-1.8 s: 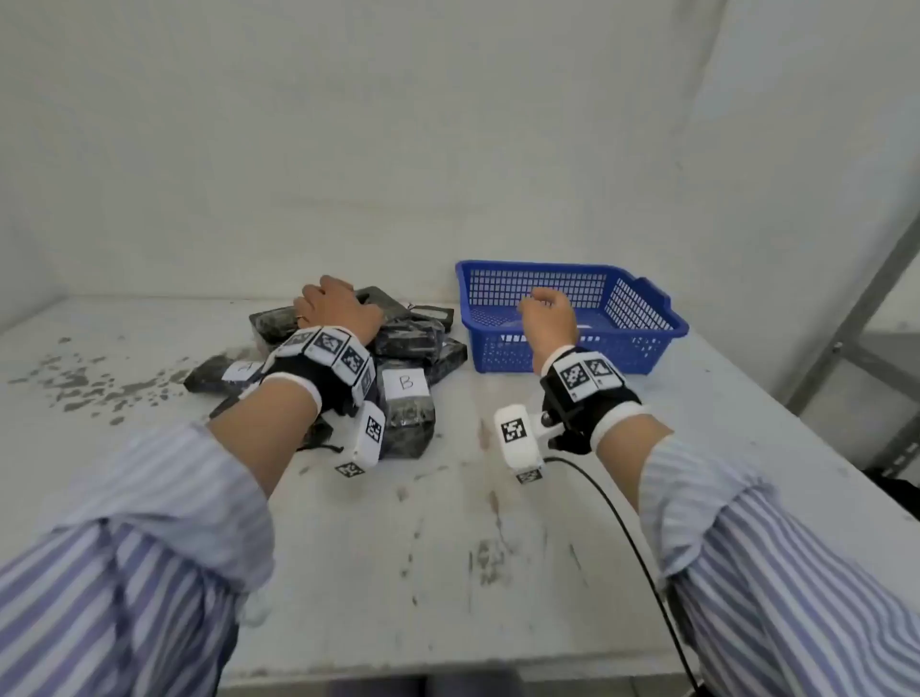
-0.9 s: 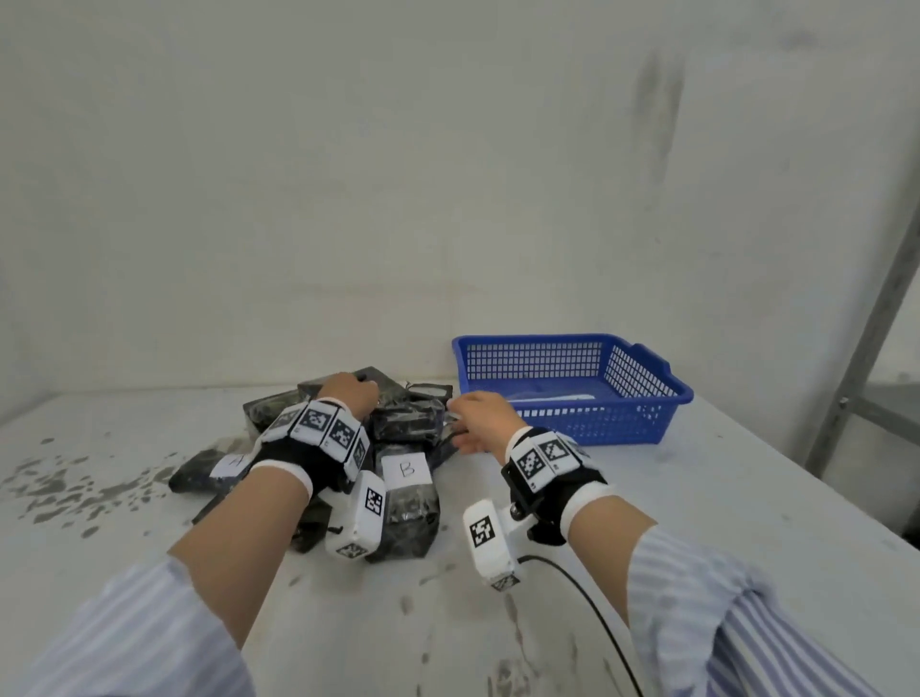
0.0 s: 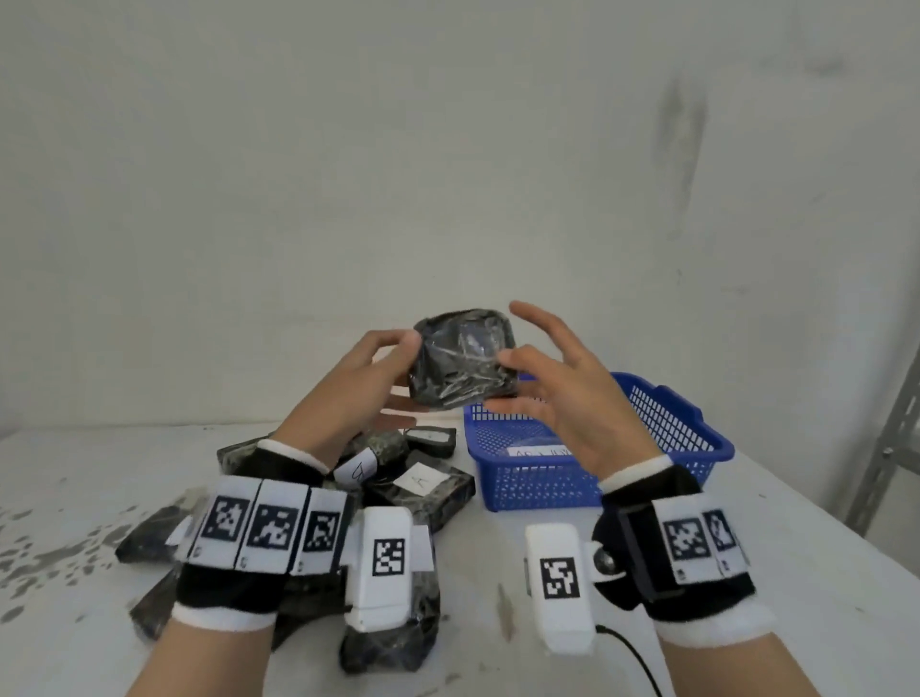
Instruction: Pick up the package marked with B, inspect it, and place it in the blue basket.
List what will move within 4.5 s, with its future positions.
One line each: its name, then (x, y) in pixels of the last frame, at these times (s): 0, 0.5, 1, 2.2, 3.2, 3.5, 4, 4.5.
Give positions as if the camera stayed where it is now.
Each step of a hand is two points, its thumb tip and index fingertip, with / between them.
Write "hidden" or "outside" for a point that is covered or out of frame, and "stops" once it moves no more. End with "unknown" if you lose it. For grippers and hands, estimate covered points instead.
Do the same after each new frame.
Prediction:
small black wrapped package labeled B: (463, 358) (445, 349) (469, 350) (462, 354) (462, 372) (457, 350) (470, 334) (464, 350)
left hand: (420, 331)/(425, 339) (402, 328)/(418, 313) (441, 342)/(443, 324) (444, 344)/(439, 300) (464, 322)/(443, 321) (453, 338)/(437, 317) (458, 330)/(454, 304) (447, 326)/(449, 335)
right hand: (498, 355)/(503, 305) (492, 397)/(485, 299) (513, 346)/(493, 338) (493, 342)/(485, 302) (471, 346)/(478, 320) (489, 322)/(477, 293) (490, 352)/(490, 317) (505, 332)/(479, 334)

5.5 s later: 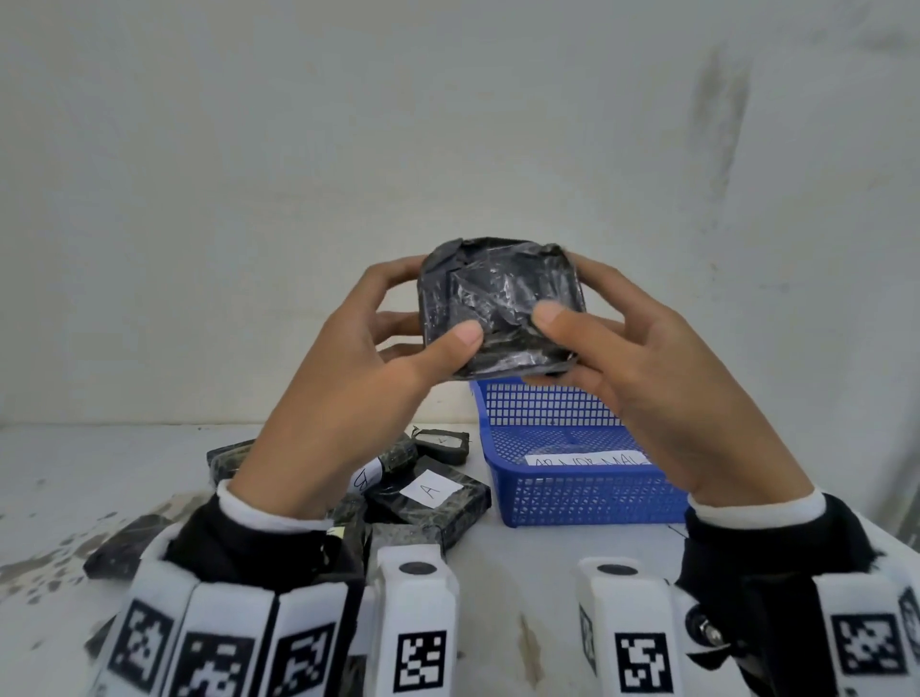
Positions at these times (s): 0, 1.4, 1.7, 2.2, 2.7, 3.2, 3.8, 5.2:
small black wrapped package labeled B: (500, 308) (497, 339) (502, 336) (498, 346) (501, 347) (502, 326) (507, 342) (500, 361)
left hand: (500, 328)/(460, 255) (474, 292)/(469, 275) (481, 289)/(473, 286) (503, 280)/(473, 283) (515, 325)/(464, 262) (469, 314)/(467, 297) (517, 300)/(479, 298) (503, 263)/(475, 278)
right hand: (529, 311)/(540, 242) (537, 315)/(519, 279) (513, 345)/(514, 277) (537, 322)/(517, 277) (531, 322)/(508, 286) (535, 300)/(516, 290) (517, 348)/(522, 314) (531, 312)/(528, 294)

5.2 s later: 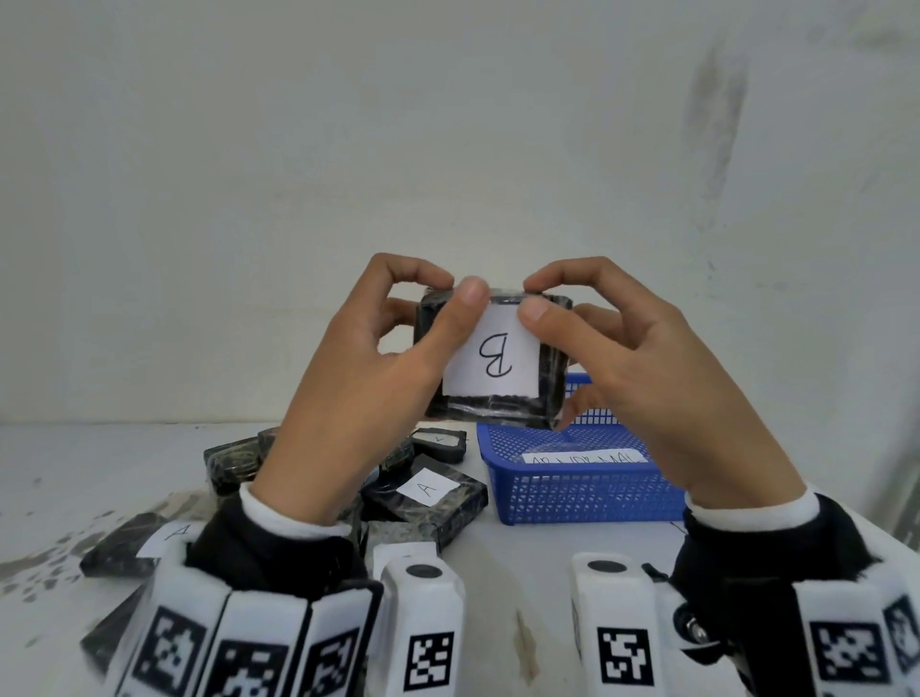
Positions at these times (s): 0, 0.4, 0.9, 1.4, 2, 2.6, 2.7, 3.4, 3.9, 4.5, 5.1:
small black wrapped package labeled B: (493, 358) (486, 319) (502, 317) (479, 334) (492, 313) (503, 330) (503, 342) (496, 323) (502, 346) (503, 352) (509, 315)
left hand: (494, 260)/(468, 275) (456, 281)/(463, 299) (488, 262)/(472, 267) (496, 343)/(478, 250) (469, 300)/(465, 283) (501, 323)/(478, 298) (503, 291)/(480, 305) (498, 323)/(466, 252) (492, 308)/(473, 269) (490, 322)/(465, 276) (492, 314)/(500, 290)
right hand: (524, 309)/(521, 291) (532, 297)/(514, 278) (532, 289)/(521, 312) (510, 294)/(491, 296) (514, 310)/(501, 270) (522, 314)/(505, 309) (499, 333)/(516, 317) (515, 313)/(519, 233) (514, 326)/(517, 276) (550, 278)/(516, 267) (528, 312)/(513, 281)

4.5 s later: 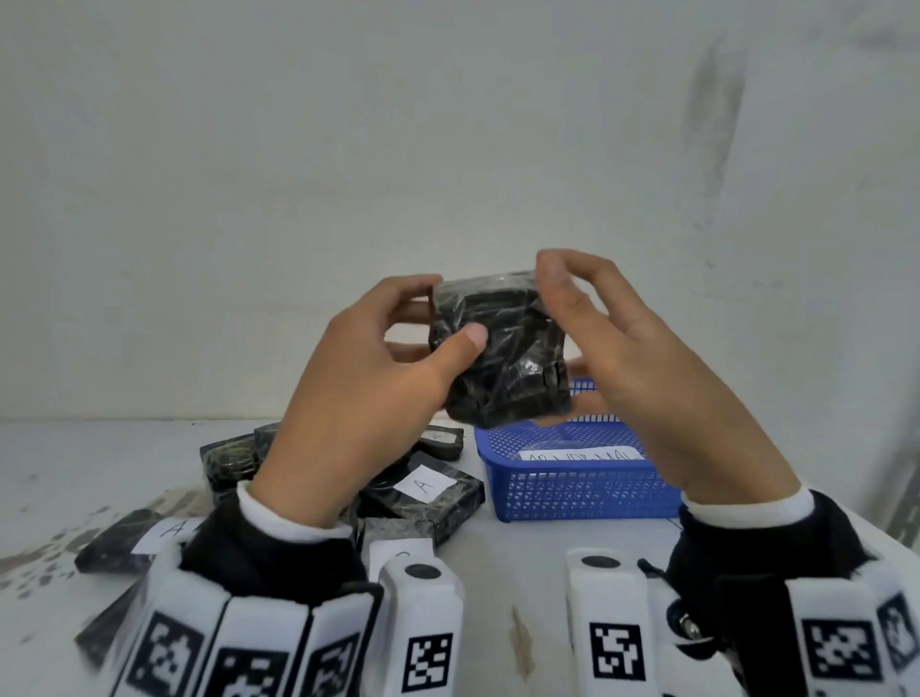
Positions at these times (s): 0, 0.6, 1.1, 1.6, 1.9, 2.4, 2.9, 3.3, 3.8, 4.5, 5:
small black wrapped package labeled B: (500, 348) (506, 309) (518, 326) (513, 331) (512, 340) (513, 366) (526, 326) (514, 328) (511, 341) (509, 323) (592, 329)
left hand: (487, 317)/(462, 271) (489, 309)/(497, 285) (490, 289)/(512, 288) (505, 314)/(489, 281) (492, 324)/(489, 276) (496, 305)/(501, 297) (500, 337)/(445, 288) (500, 342)/(485, 269) (527, 300)/(468, 252) (467, 298)/(483, 309) (510, 309)/(519, 330)
right hand: (547, 272)/(513, 263) (525, 307)/(510, 277) (511, 302)/(506, 309) (536, 324)/(545, 209) (512, 343)/(518, 254) (523, 321)/(520, 298) (560, 292)/(575, 257) (524, 351)/(531, 244) (537, 349)/(535, 295) (527, 317)/(526, 265) (610, 335)/(610, 271)

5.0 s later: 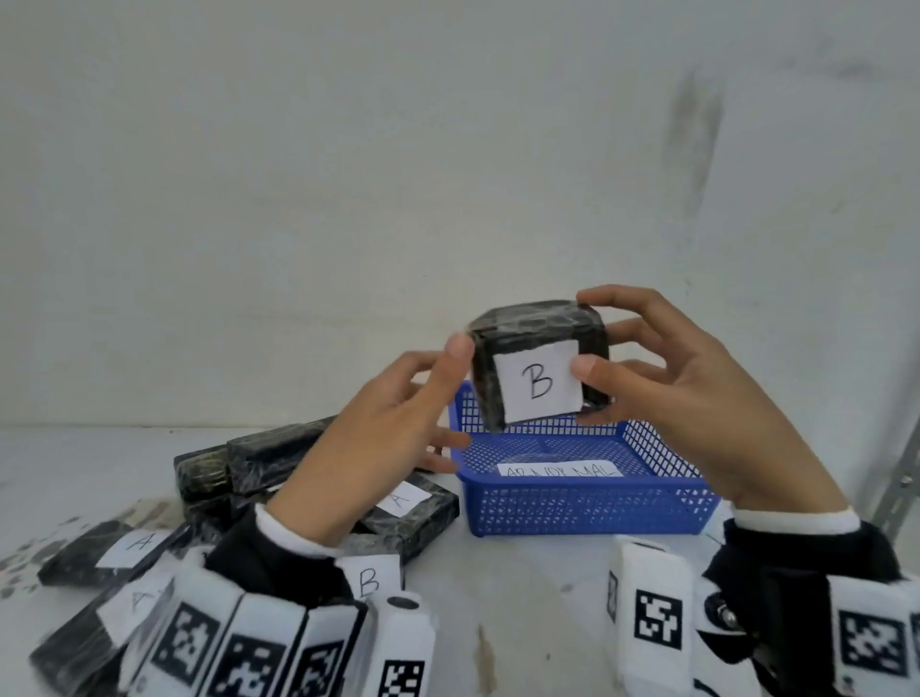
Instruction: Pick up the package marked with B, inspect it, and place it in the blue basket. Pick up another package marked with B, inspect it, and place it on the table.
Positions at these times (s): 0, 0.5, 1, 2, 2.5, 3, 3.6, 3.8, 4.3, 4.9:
small black wrapped package labeled B: (539, 365) (655, 431) (647, 469) stops
larger rectangular wrapped package labeled B: (369, 588) (369, 588) (369, 588) (369, 588) (378, 687) (410, 463) (448, 370) (436, 375) (438, 379) (429, 383)
left hand: (469, 337)/(487, 353) (510, 427)/(470, 409) (503, 452)/(444, 419) (416, 473)/(401, 492) (448, 586)/(372, 567) (453, 379)/(343, 382) (393, 377)/(387, 353) (391, 374)/(389, 287) (419, 357)/(398, 289) (452, 360)/(392, 299)
right hand: (573, 361)/(574, 299) (675, 419)/(682, 397) (681, 462)/(682, 457) (605, 450)/(596, 454) (527, 464)/(519, 458) (442, 445)/(431, 416) (521, 353)/(515, 327) (518, 377)/(509, 322) (513, 370)/(507, 304) (470, 370)/(497, 295)

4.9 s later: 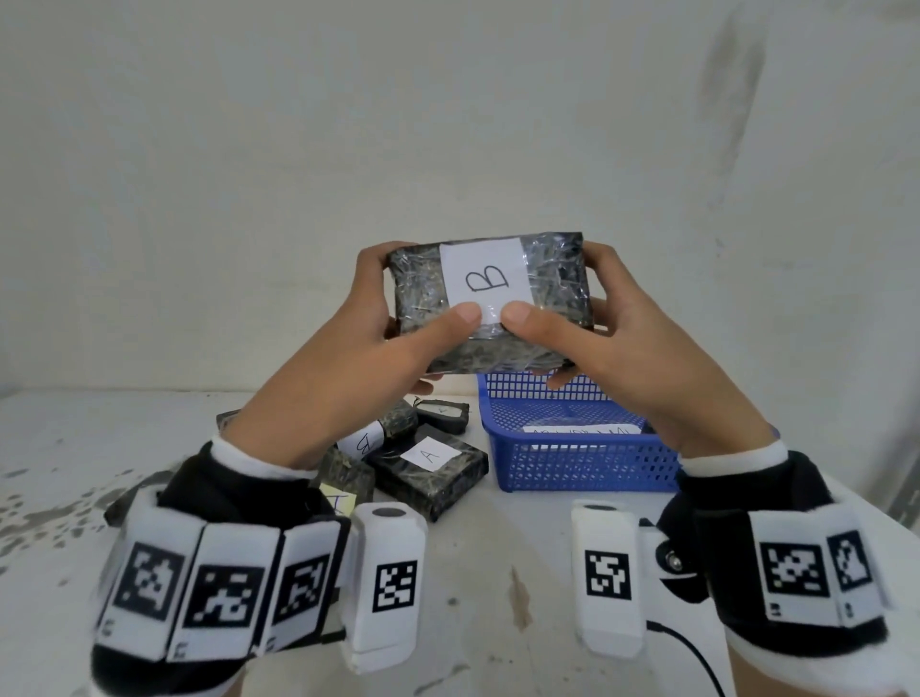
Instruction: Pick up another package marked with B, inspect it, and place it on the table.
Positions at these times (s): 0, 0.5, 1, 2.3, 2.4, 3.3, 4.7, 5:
larger rectangular wrapped package labeled B: (490, 302) (497, 303) (484, 297) (488, 309) (491, 315) (484, 277) (471, 297) (467, 298)
left hand: (494, 302)/(430, 248) (476, 305)/(437, 250) (452, 266)/(430, 247) (492, 286)/(437, 251) (502, 282)/(443, 256) (431, 263)/(426, 224) (448, 265)/(440, 245) (447, 273)/(412, 212)
right hand: (514, 309)/(534, 244) (512, 297)/(536, 247) (546, 286)/(532, 253) (514, 295)/(517, 268) (522, 280)/(518, 266) (541, 271)/(541, 222) (523, 300)/(510, 229) (515, 302)/(503, 227)

